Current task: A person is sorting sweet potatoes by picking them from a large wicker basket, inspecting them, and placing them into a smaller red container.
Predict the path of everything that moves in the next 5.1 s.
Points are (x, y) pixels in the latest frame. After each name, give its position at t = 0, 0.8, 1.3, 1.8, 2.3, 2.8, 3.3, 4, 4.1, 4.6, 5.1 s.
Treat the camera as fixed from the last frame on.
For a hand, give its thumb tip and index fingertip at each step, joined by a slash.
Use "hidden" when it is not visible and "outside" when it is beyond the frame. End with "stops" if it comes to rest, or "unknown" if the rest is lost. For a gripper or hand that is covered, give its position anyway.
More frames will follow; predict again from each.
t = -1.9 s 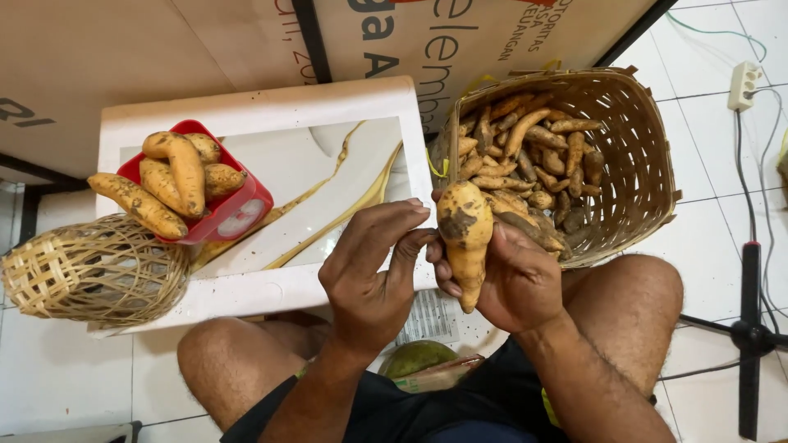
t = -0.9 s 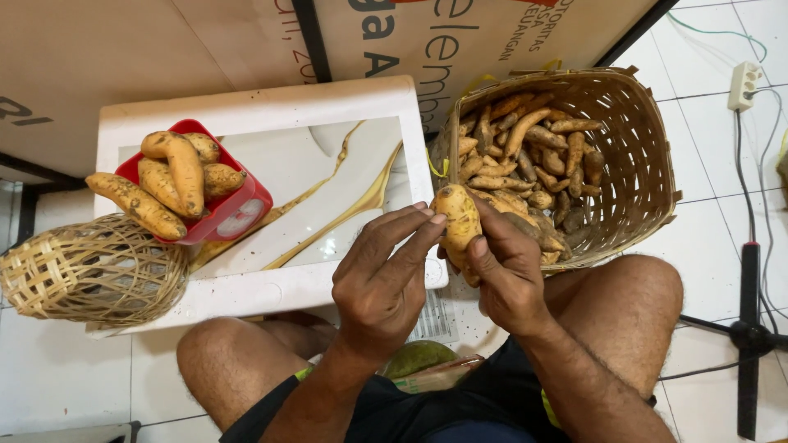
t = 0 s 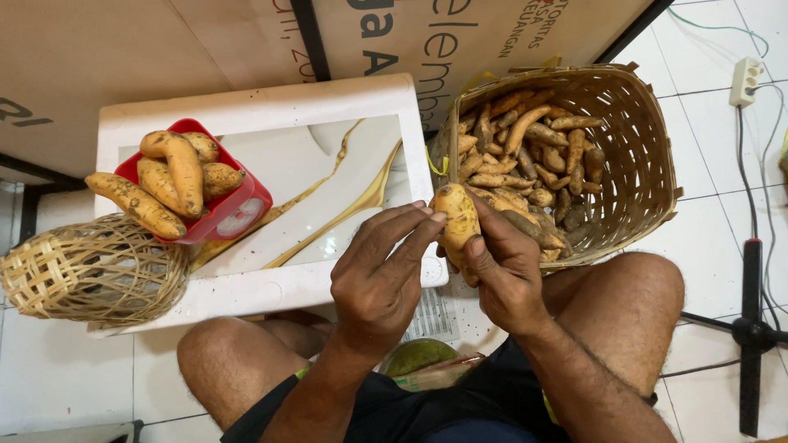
left hand: (428, 226)/(445, 219) (431, 228)/(445, 221) (427, 228)/(443, 221) (422, 228)/(441, 222) (431, 227)/(427, 221) (428, 231)/(438, 229) (425, 228)/(446, 220) (391, 207)/(418, 207) (399, 209)/(415, 208) (432, 228)/(438, 221) (432, 227)/(441, 222)
right hand: (478, 235)/(463, 185) (493, 234)/(448, 210) (482, 235)/(451, 189) (483, 237)/(450, 191) (483, 233)/(449, 191) (494, 227)/(448, 216) (492, 227)/(442, 203) (491, 219)/(450, 221) (490, 218)/(447, 221) (489, 234)/(454, 189) (488, 235)/(455, 191)

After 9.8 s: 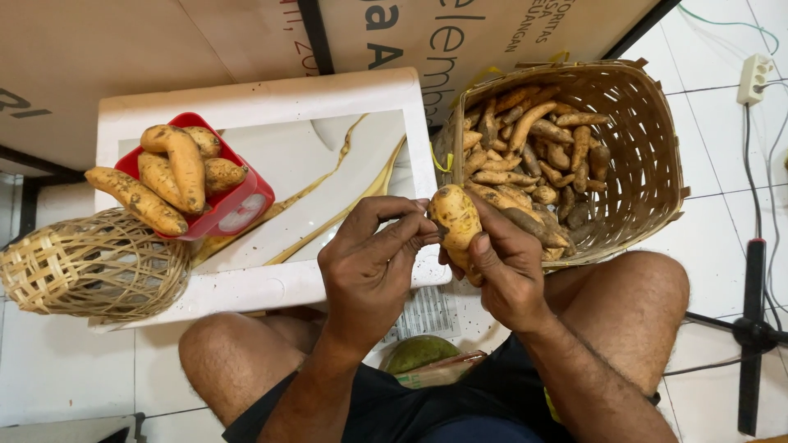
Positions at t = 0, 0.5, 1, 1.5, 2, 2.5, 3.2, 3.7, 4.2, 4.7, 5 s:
left hand: (422, 221)/(434, 214) (436, 233)/(425, 200) (440, 234)/(431, 200) (429, 236)/(425, 202) (430, 236)/(426, 201) (426, 234)/(423, 202) (409, 216)/(414, 200) (435, 221)/(426, 213) (441, 231)/(458, 228) stops
right hand: (485, 236)/(463, 189) (488, 236)/(454, 190) (484, 238)/(453, 194) (474, 242)/(452, 195) (478, 237)/(451, 194) (469, 239)/(448, 193) (500, 236)/(465, 195) stops

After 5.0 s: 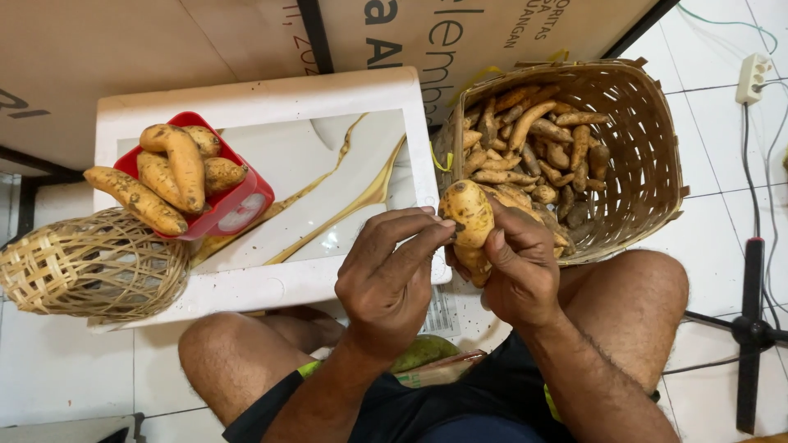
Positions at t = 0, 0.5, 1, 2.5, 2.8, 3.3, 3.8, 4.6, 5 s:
dirt-spotted yellow sweet potato: (469, 226) (468, 227) (461, 226) (458, 225) (451, 227) (448, 231) stops
left hand: (442, 226)/(454, 228) (433, 221)/(450, 223) (432, 223)/(443, 222) (426, 220)/(417, 196) (425, 230)/(415, 198) (424, 229)/(415, 202) (415, 230)/(416, 208) (418, 229)/(411, 204) (404, 225)/(409, 207)
right hand: (498, 232)/(468, 190) (497, 228)/(465, 187) (494, 231)/(462, 182) (489, 227)/(454, 187) (484, 228)/(450, 188) (473, 233)/(444, 192) stops

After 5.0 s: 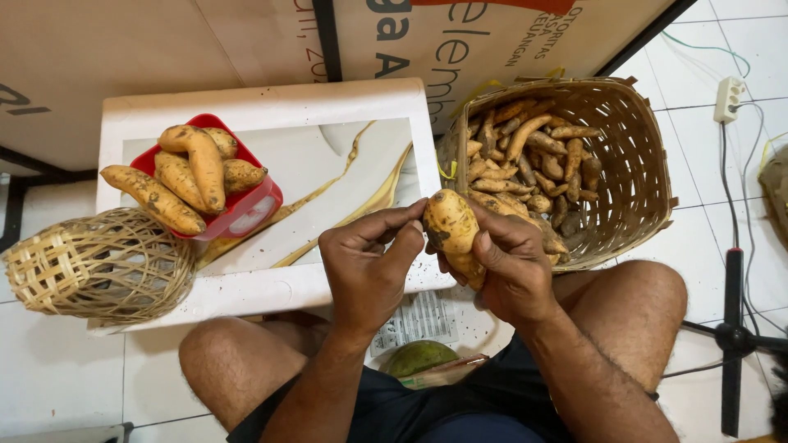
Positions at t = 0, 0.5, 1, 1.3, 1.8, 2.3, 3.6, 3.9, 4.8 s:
left hand: (415, 227)/(421, 209) (445, 228)/(437, 186) (448, 234)/(439, 191) (444, 240)/(437, 196) (439, 240)/(435, 193) (436, 241)/(433, 192) (424, 219)/(417, 208) (460, 235)/(438, 191) (442, 237)/(437, 194)
right hand: (483, 236)/(453, 195) (491, 231)/(463, 189) (481, 233)/(463, 189) (474, 235)/(455, 193) (467, 235)/(453, 192) (464, 235)/(451, 191) (492, 228)/(475, 188) (488, 229)/(474, 187) (477, 240)/(463, 197)

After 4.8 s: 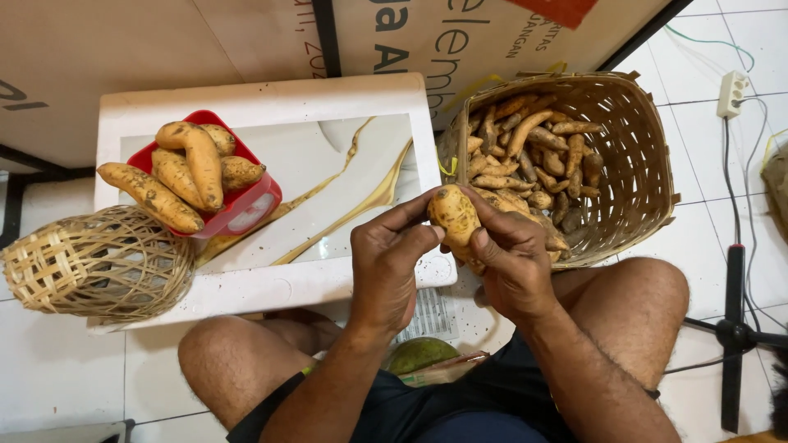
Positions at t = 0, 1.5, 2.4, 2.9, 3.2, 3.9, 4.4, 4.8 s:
dirt-spotted yellow sweet potato: (457, 224) (455, 229) (459, 230) (459, 237) (460, 237) (482, 225) (473, 230) (470, 225)
left hand: (441, 234)/(436, 191) (426, 239)/(433, 195) (432, 226)/(440, 225) (435, 228)/(437, 226) (430, 232)/(433, 234) (418, 281)/(466, 269) (451, 233)/(445, 228) (444, 230)/(438, 206)
right hand: (477, 238)/(463, 194) (474, 240)/(459, 198) (476, 231)/(458, 197) (480, 235)/(457, 210) (483, 235)/(455, 209) (514, 213)/(478, 215) (504, 216)/(467, 225) (498, 223)/(465, 196)

